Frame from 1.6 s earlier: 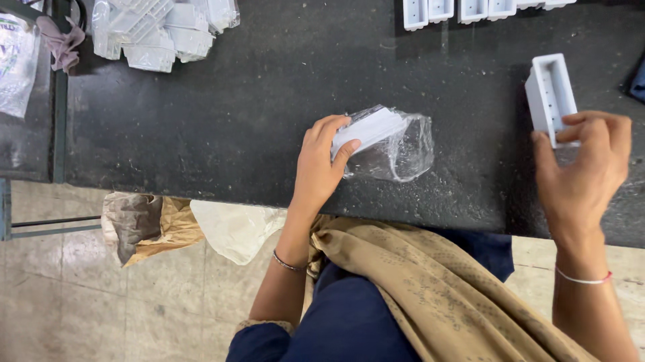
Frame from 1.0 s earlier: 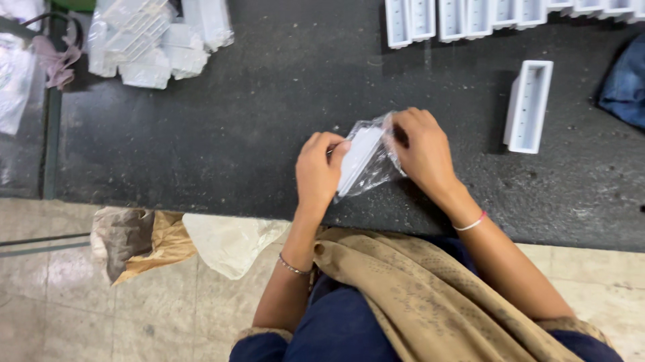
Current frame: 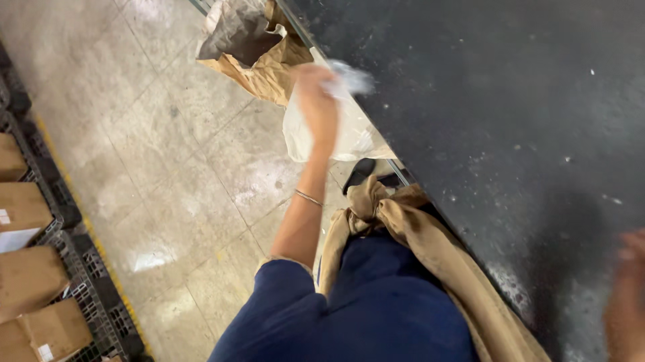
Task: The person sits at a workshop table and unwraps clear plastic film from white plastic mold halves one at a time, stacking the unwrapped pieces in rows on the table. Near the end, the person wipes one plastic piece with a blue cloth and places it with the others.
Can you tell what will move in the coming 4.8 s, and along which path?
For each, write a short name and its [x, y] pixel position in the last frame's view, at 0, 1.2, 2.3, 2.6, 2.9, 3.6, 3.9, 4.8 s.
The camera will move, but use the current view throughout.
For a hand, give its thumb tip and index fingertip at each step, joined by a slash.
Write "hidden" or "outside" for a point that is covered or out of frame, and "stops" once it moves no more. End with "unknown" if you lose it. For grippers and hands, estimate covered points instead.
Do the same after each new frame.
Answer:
clear plastic wrapper: hidden hidden hidden hidden outside [556, 231] [549, 228] [551, 228]
white plastic mold half: hidden hidden hidden hidden outside [558, 229] [550, 227] [551, 228]
left hand: [326, 87]/[331, 74] [367, 124]/[369, 122] unknown
right hand: [602, 254]/[603, 251] [511, 229]/[515, 221] [514, 227]/[515, 219] [503, 224]/[507, 216] [493, 229]/[495, 221] [601, 275]/[608, 275] [540, 241]/[586, 217] [531, 228]/[564, 216]

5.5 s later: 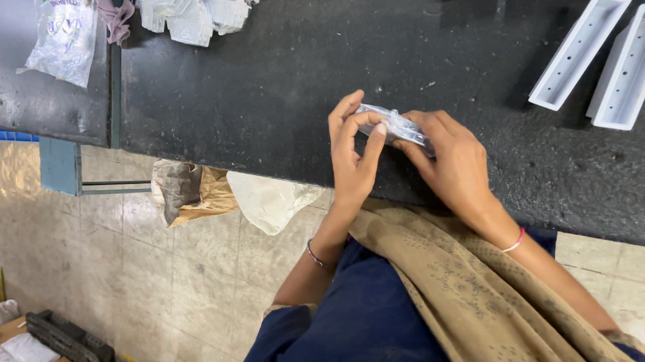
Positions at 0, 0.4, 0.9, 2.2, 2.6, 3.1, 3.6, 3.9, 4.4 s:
clear plastic wrapper: [395, 125] [397, 130] [394, 130] [397, 145] [404, 154] [403, 160] [403, 164] [408, 150] [405, 156]
white plastic mold half: [395, 124] [397, 130] [394, 130] [398, 145] [404, 154] [403, 160] [403, 162] [408, 149] [404, 157]
left hand: [381, 128]/[378, 119] [383, 133]/[377, 125] [376, 126]/[371, 127] [383, 142]/[379, 138] [386, 146]/[381, 143] [401, 151]/[399, 149] [407, 166]/[396, 155] [401, 149]/[393, 143] [389, 144]/[388, 140]
right hand: [399, 143]/[408, 117] [408, 134]/[412, 119] [420, 125]/[422, 126] [408, 142]/[400, 130] [424, 145]/[422, 135] [418, 173]/[416, 153] [418, 171]/[421, 158] [422, 156]/[427, 150] [430, 149]/[443, 147]

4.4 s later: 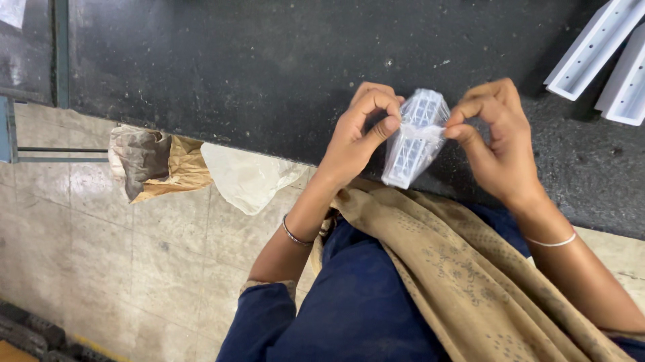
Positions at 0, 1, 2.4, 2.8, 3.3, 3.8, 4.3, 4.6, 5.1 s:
clear plastic wrapper: [415, 137] [422, 133] [399, 122] [389, 117] [397, 117] [391, 104] [401, 105] [397, 107] [393, 115]
white plastic mold half: [414, 138] [423, 131] [399, 124] [387, 121] [396, 119] [388, 108] [404, 114] [399, 112] [391, 112]
left hand: [403, 122]/[400, 118] [420, 144]/[409, 130] [395, 91]/[403, 97] [376, 112]/[369, 96] [385, 115]/[379, 110] [334, 93]/[333, 95] [390, 114]/[387, 103] [383, 126]/[375, 109] [355, 119]/[354, 114]
right hand: [441, 131]/[454, 130] [429, 144]/[436, 129] [417, 129]/[409, 107] [418, 118]/[416, 109] [418, 120]/[414, 105] [449, 92]/[462, 101] [398, 132]/[405, 104] [394, 136]/[399, 113] [433, 129]/[417, 113]

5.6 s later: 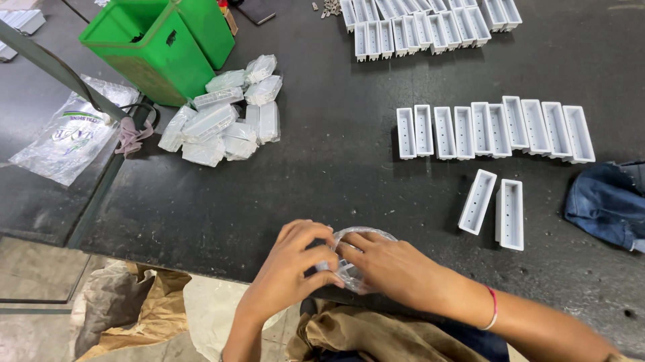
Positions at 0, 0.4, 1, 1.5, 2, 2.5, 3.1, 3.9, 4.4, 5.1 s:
clear plastic wrapper: [355, 256] [346, 237] [370, 225] [380, 249] [337, 223] [343, 233] [401, 254] [330, 246] [344, 247] hidden
white plastic mold half: [348, 263] [338, 247] [347, 236] [376, 250] [437, 224] [451, 196] [470, 198] stops
white plastic mold half: hidden [332, 258] [323, 235] [336, 242] [313, 237] [319, 242] [369, 252] [402, 238] [440, 198] hidden
left hand: [339, 283]/[324, 268] [337, 278]/[329, 230] [321, 231]/[329, 221] [332, 243]/[335, 235] [298, 231]/[302, 220] [304, 236]/[311, 228] [349, 238]/[361, 235] [293, 227]/[301, 238] [332, 250]/[334, 235] [202, 294]/[202, 289]
right hand: [364, 285]/[340, 246] [362, 262]/[346, 209] [443, 205]/[433, 184] [389, 251]/[392, 234] [434, 243]/[454, 225] [434, 231]/[450, 231] [422, 264]/[417, 248] [398, 254]/[409, 224] [433, 208]/[448, 181] [385, 253]/[378, 247]

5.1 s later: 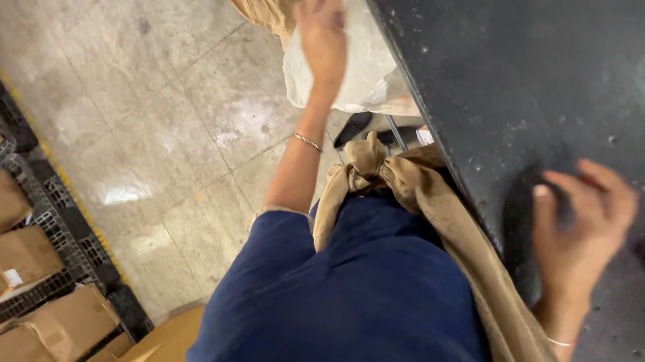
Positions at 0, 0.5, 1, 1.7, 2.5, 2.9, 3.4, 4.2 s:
wrapped pair of white mold halves: hidden hidden hidden hidden outside [600, 186] [619, 219] [619, 219]
left hand: [332, 21]/[337, 15] outside [401, 22]/outside outside outside [515, 210]/[570, 220] [615, 305]/outside [627, 297]/outside
right hand: [543, 197]/[551, 188] [514, 181]/[520, 181] [506, 173]/[513, 167] [492, 170]/[501, 161] [488, 173]/[498, 165] [616, 252]/[634, 254] [637, 302]/outside [637, 320]/outside

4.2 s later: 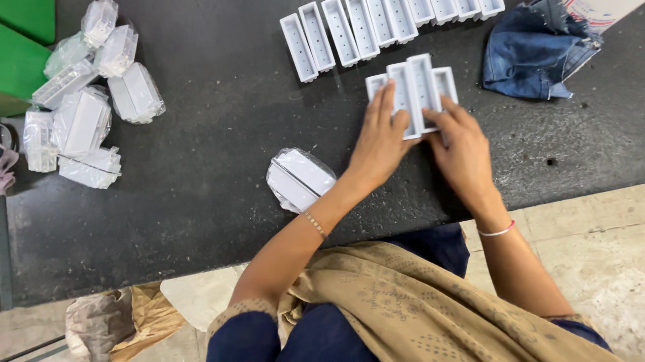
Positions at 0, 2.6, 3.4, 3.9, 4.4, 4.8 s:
white plastic mold half: [444, 88] hidden [446, 70] hidden hidden hidden
white plastic mold half: [424, 90] [444, 52] [444, 52] hidden hidden hidden
white plastic mold half: [403, 96] [432, 53] [432, 53] hidden hidden hidden
white plastic mold half: [377, 93] [375, 78] stops
wrapped pair of white mold halves: [300, 181] [300, 181] [293, 180] [328, 170] [340, 155] [337, 154]
left hand: [416, 136]/[401, 119] [257, 194]/[231, 180] [306, 185]/[295, 166] [329, 163]/[324, 155] [355, 145]/[351, 137] [352, 174]/[355, 159]
right hand: [429, 137]/[427, 112] [472, 78]/[472, 69] [316, 155]/[310, 146] [348, 160]/[340, 136] [375, 101]/[379, 96] [359, 129]/[362, 124]

